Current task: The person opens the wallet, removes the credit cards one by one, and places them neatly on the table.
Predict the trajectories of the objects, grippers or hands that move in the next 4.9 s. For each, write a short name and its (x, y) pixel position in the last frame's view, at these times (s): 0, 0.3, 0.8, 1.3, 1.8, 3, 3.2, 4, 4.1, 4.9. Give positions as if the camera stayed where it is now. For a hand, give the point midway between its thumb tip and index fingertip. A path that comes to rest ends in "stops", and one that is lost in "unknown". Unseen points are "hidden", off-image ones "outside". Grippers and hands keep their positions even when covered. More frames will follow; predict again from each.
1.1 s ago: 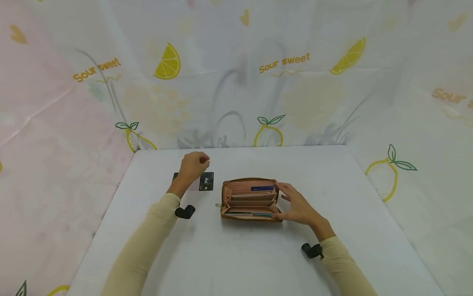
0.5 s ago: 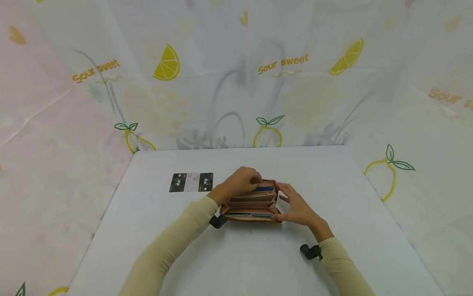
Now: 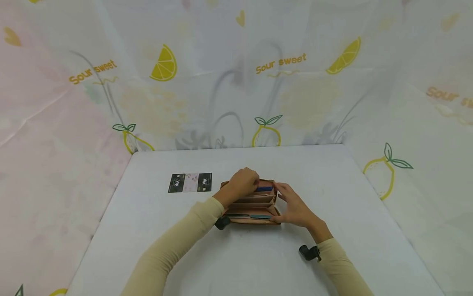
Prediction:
blue credit card: (262, 189) (262, 189) (262, 189) (262, 188) (262, 187) (251, 171) (241, 167) (195, 167) (189, 169) (162, 179)
left hand: (253, 185) (253, 188) (252, 189) (254, 188) (255, 185) (240, 169) (230, 166) (184, 169) (176, 171) (149, 181)

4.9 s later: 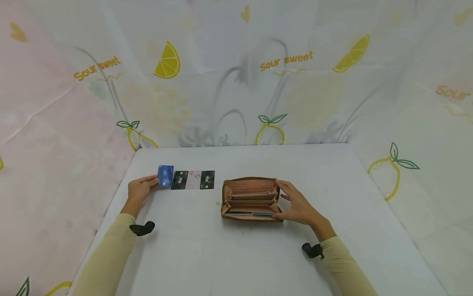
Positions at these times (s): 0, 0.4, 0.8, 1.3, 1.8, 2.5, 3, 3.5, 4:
left hand: (153, 179) (152, 181) (153, 182) (154, 182) (166, 174) (233, 210) stops

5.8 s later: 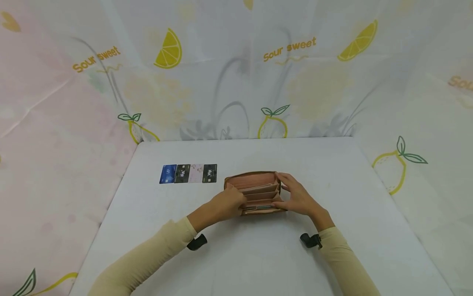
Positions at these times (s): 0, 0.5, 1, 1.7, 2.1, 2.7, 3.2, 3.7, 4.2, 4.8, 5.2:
plain black VIP card: (248, 207) (248, 207) (248, 207) (247, 208) (247, 210) (246, 206) (229, 192) (202, 190) (204, 193) (206, 195) (206, 197)
left hand: (234, 209) (237, 208) (238, 210) (239, 208) (238, 213) (235, 204) (215, 191) (189, 190) (192, 194) (194, 197) (194, 201)

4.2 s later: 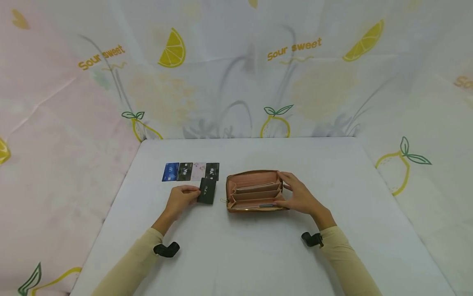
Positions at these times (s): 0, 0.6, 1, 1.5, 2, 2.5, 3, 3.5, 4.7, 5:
left hand: (195, 192) (197, 195) (197, 199) (199, 198) (220, 188) (255, 201) (264, 203) (262, 204) (263, 202) (266, 204)

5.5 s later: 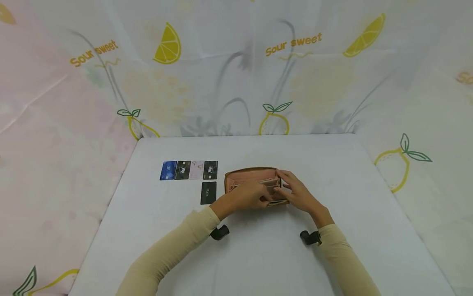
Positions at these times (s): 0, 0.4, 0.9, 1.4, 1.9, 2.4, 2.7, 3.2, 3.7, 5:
teal card with black stripe: (273, 201) (275, 200) (275, 199) (266, 192) (250, 183) (232, 178) (215, 179) (193, 189) (191, 193) (190, 197)
left hand: (267, 205) (266, 202) (263, 199) (255, 190) (238, 180) (220, 178) (204, 179) (182, 191) (179, 194) (182, 207)

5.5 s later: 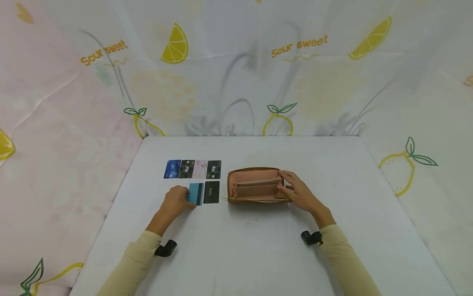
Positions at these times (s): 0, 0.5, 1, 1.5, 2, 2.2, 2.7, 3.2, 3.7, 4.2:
left hand: (187, 203) (188, 201) (198, 190) (240, 191) (246, 201) (246, 204) (245, 207) (243, 211) (242, 208) (240, 199)
right hand: (275, 179) (275, 179) (276, 179) (275, 179) (274, 179) (273, 181) (272, 185) (265, 181) stops

